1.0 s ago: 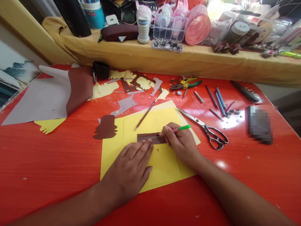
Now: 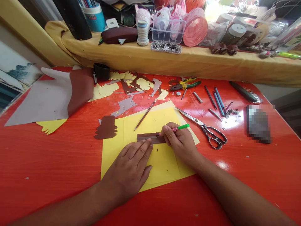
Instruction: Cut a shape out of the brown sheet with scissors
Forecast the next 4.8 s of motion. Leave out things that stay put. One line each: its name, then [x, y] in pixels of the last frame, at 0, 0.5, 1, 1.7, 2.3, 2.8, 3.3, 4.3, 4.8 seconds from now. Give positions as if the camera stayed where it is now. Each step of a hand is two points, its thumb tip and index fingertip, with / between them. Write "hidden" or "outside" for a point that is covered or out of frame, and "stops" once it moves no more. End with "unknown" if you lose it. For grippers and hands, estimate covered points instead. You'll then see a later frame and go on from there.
pen with green cap: [174, 129] [174, 130] [174, 129] [174, 130] [183, 129] [179, 131] [175, 131] [174, 141] [174, 139]
clear plastic ruler: [152, 140] [152, 140] [152, 140] [152, 140] [152, 140] [151, 142] [149, 141] [147, 146] [140, 134]
small brown sheet strip: [151, 138] [151, 138] [151, 138] [151, 138] [151, 138] [151, 142] [150, 141] [150, 140] [145, 144]
left hand: [150, 162]/[153, 145] [150, 162]/[153, 146] [150, 162]/[154, 146] [150, 163]/[154, 146] [149, 163]/[154, 147] [143, 152]/[146, 147] [140, 147]/[138, 145] [143, 152]/[137, 154] [116, 121]/[113, 124]
right hand: [162, 125]/[162, 138] [161, 125]/[161, 138] [162, 123]/[163, 140] [161, 124]/[167, 145] [174, 122]/[168, 133] [168, 124]/[164, 135] [164, 126]/[160, 132] [162, 136]/[157, 139] [159, 134]/[156, 137]

